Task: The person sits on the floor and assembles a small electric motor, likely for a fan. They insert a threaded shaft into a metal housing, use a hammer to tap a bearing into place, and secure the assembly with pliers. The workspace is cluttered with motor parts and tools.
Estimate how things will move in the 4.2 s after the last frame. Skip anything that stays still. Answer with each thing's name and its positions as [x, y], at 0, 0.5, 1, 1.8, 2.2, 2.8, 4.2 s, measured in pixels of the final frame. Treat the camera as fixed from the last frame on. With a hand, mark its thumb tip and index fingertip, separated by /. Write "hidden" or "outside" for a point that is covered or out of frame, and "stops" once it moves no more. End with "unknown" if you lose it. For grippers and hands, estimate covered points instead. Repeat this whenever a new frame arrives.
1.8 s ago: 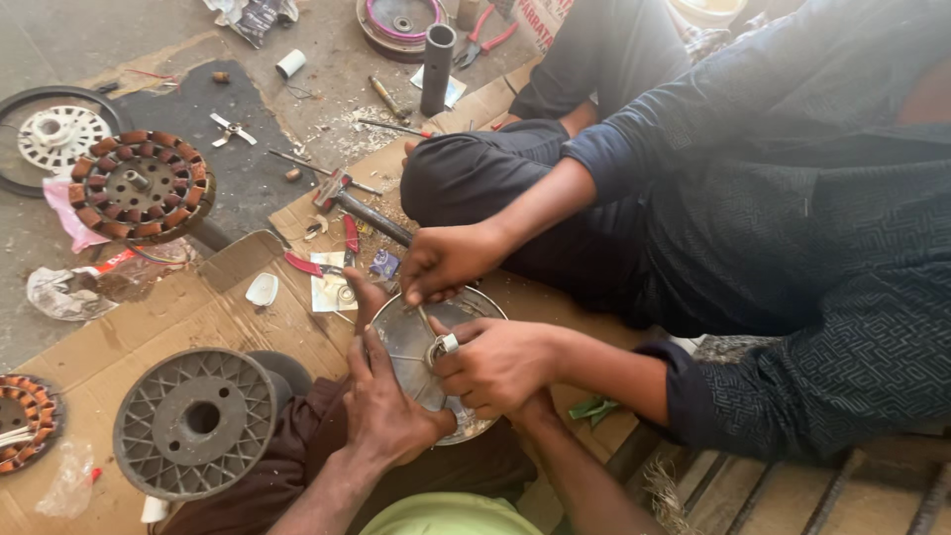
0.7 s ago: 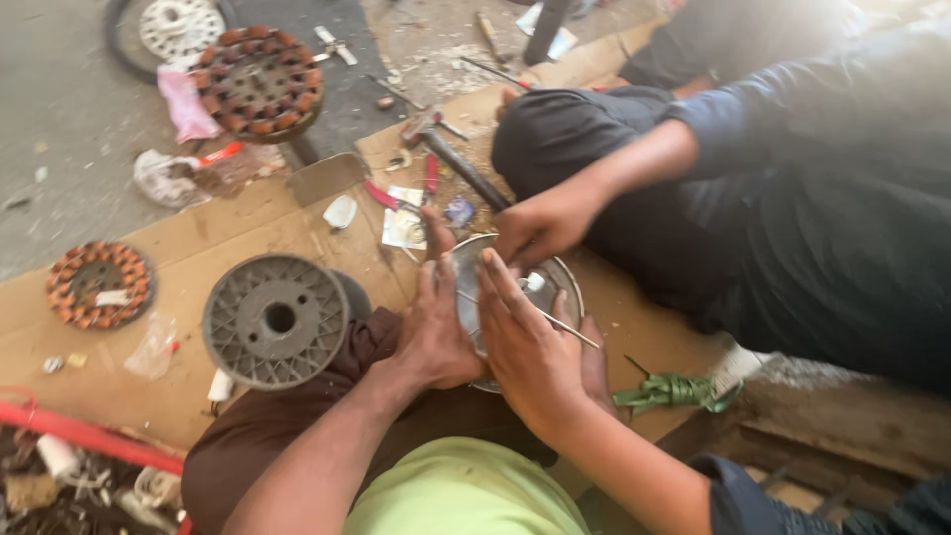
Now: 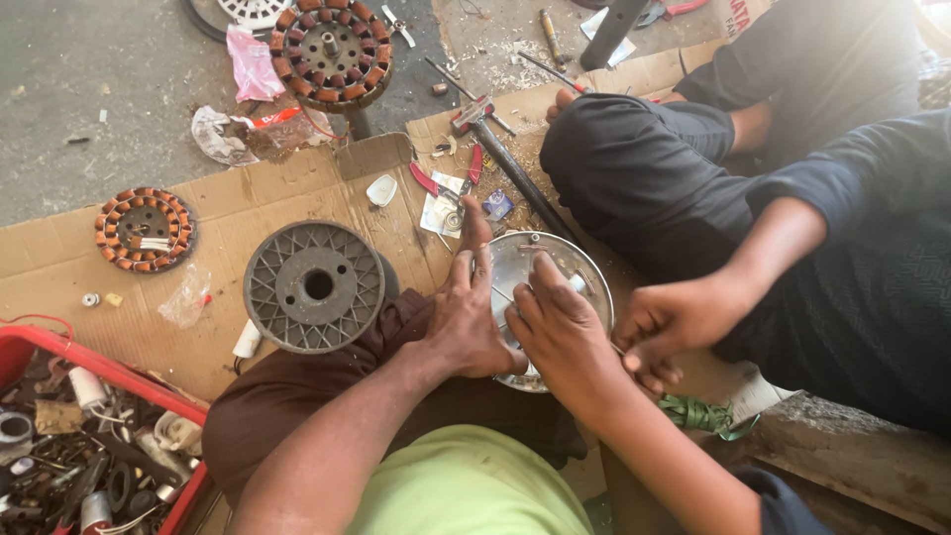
round silver motor housing cover: [544, 308] [542, 296] [546, 289] [527, 296] [520, 307] [533, 304] [513, 315]
left hand: [523, 353]/[474, 222] [536, 344]/[467, 216] [552, 340]/[487, 234] [533, 347]/[458, 239] [514, 361]/[449, 256] [514, 353]/[458, 216] [504, 348]/[444, 257]
right hand: [537, 337]/[523, 302] [536, 348]/[526, 331] [542, 326]/[547, 310] [532, 327]/[516, 302] [589, 291]/[548, 278] [552, 331]/[537, 312] [556, 264]/[514, 233]

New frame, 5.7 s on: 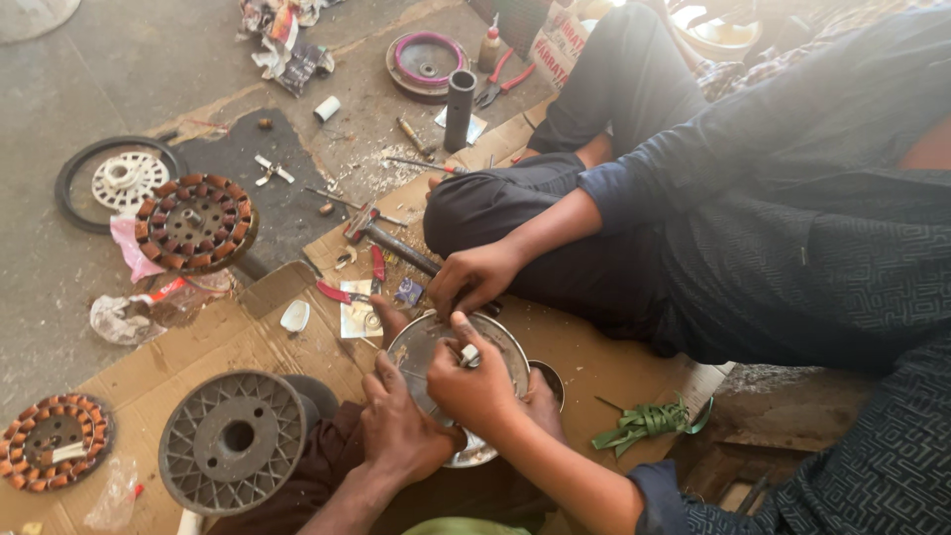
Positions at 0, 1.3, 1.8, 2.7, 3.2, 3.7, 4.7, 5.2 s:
left hand: [455, 429]/[373, 352] [451, 430]/[369, 348] [449, 435]/[366, 358] [455, 436]/[372, 358] [452, 435]/[380, 358] [468, 424]/[398, 361] [452, 449]/[372, 357] [456, 446]/[373, 355]
right hand: [469, 331]/[481, 359] [473, 328]/[479, 348] [486, 378]/[489, 362] [486, 355]/[427, 365] [450, 447]/[414, 396] [471, 413]/[462, 377] [502, 379]/[469, 372] [499, 362]/[479, 384]

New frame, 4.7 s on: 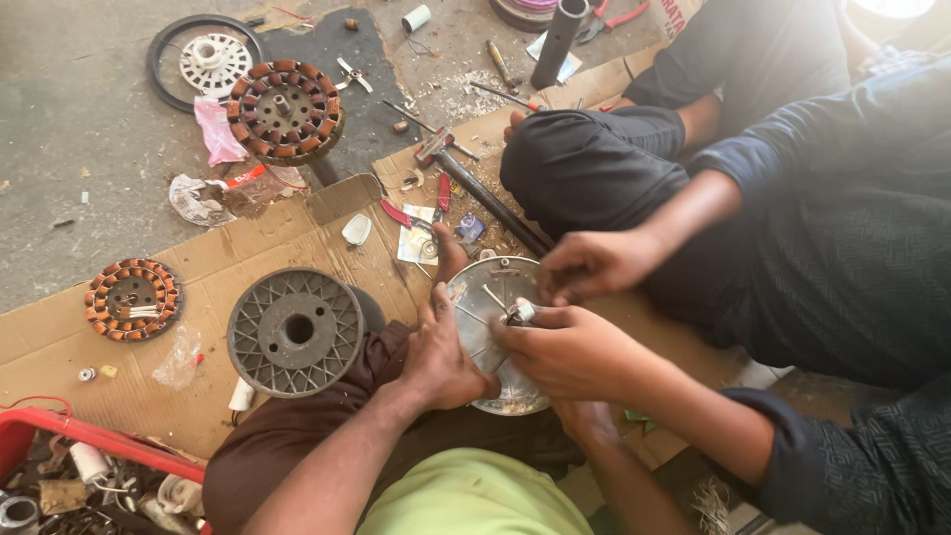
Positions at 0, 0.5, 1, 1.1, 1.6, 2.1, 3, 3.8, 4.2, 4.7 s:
round silver motor housing cover: [504, 336] [508, 335] [512, 335] [513, 334] [516, 321] [514, 322] [513, 319] [518, 326] [508, 334] [513, 333]
left hand: [495, 387]/[429, 283] [499, 385]/[431, 280] [498, 374]/[440, 278] [502, 374]/[446, 281] [504, 342]/[483, 297] [514, 363]/[492, 303] [509, 364]/[480, 295] [513, 369]/[440, 289] [506, 386]/[425, 298] [499, 380]/[449, 291]
right hand: [553, 331]/[520, 318] [557, 313]/[530, 331] [554, 289]/[520, 279] [558, 276]/[532, 259] [444, 333]/[441, 310] [460, 325]/[449, 296] [468, 339]/[458, 306] [484, 352]/[485, 339] [527, 352]/[528, 353] [539, 317]/[478, 302]

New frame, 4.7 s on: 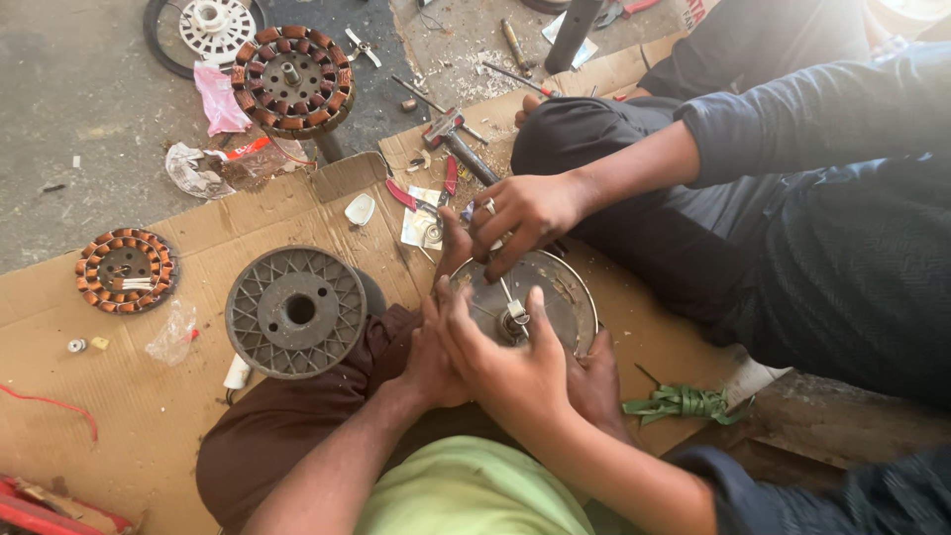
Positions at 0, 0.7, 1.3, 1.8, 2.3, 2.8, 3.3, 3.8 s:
round silver motor housing cover: [519, 321] [525, 323] [515, 328] [515, 344] [512, 347] [496, 347] hidden hidden
threaded bolt tool with nut and handle: [516, 315] [516, 315] [516, 315] [516, 315] [516, 315] [516, 315] [516, 315] [624, 242]
left hand: [501, 368]/[454, 276] [513, 374]/[446, 272] [457, 342]/[449, 296] [476, 349]/[483, 291] [472, 352]/[460, 281] [438, 364]/[441, 351] unknown
right hand: [546, 306]/[486, 288] [578, 263]/[535, 250] [552, 347]/[565, 329] [552, 351]/[561, 342] [545, 351]/[554, 335] [532, 346]/[538, 326] [541, 238]/[547, 221] [550, 244]/[547, 233]

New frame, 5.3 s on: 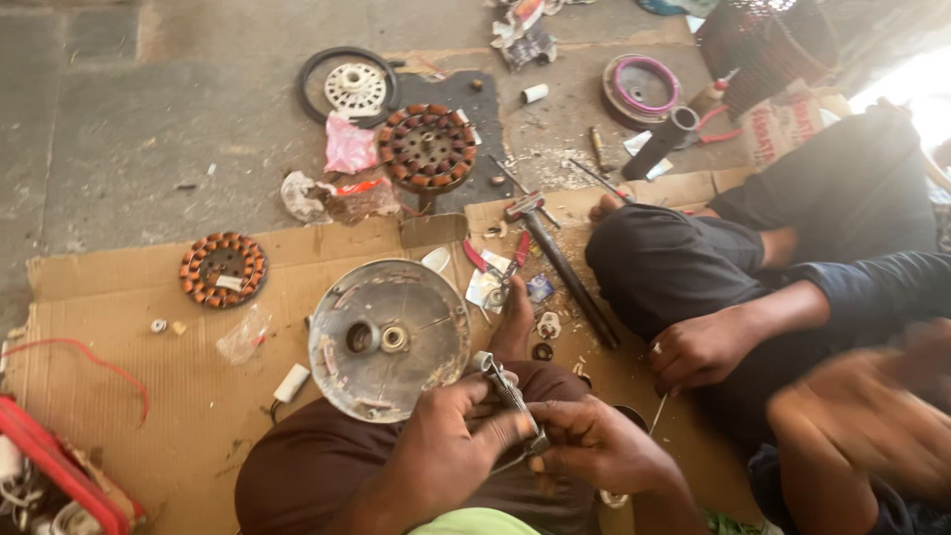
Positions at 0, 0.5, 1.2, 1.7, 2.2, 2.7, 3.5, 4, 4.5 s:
threaded bolt tool with nut and handle: [508, 398] [285, 389] [320, 489] [321, 487] [332, 494] [314, 504] [339, 323] [381, 330] [416, 387]
copper-wound stator with shaft and wires: [426, 147] [426, 147] [416, 131] [369, 201] [330, 259] [318, 266] stops
left hand: [524, 421]/[520, 406] [275, 414]/[297, 383] [324, 489]/[354, 455] [340, 484]/[370, 454] [349, 507]/[374, 472] [316, 519]/[335, 483] [341, 339]/[330, 314] [377, 343]/[377, 316] [428, 397]/[434, 377]
right hand: [534, 462]/[504, 414] [503, 227]/[539, 173] [415, 168]/[453, 97] [623, 145]/[617, 145] [337, 242]/[346, 258] [340, 228]/[390, 244] [445, 371]/[439, 329] [462, 355]/[457, 321] [540, 202]/[505, 184]

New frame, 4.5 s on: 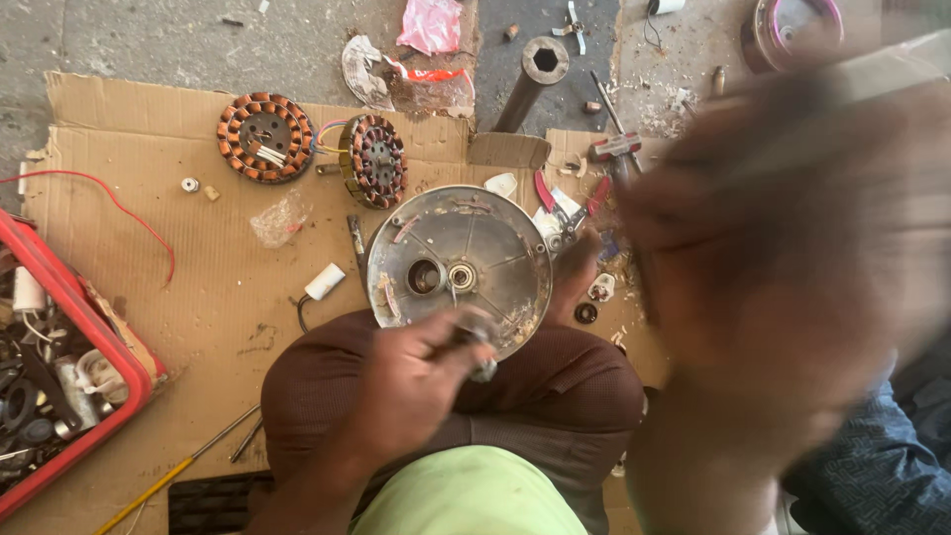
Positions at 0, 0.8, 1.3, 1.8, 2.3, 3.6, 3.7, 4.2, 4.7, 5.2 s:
threaded bolt tool with nut and handle: [478, 345] [404, 308] [431, 312] [450, 317] [457, 323] [454, 320] [470, 329] [540, 308] [513, 58] [546, 63]
left hand: [478, 347]/[487, 326] [380, 308]/[362, 282] [399, 309]/[384, 287] [421, 314]/[405, 294] [424, 321]/[407, 297] [433, 322]/[416, 297] [443, 341]/[427, 309] [539, 348]/[548, 281] [521, 73]/[519, 43] [571, 81]/[566, 63]
right hand: [731, 188]/[689, 148] [450, 361]/[455, 317] [500, 358]/[506, 309] [492, 359]/[511, 303] [489, 364]/[503, 311] [527, 335]/[524, 313] [545, 332]/[543, 315] [598, 307]/[618, 254] [599, 198]/[624, 191] [594, 186]/[614, 176]

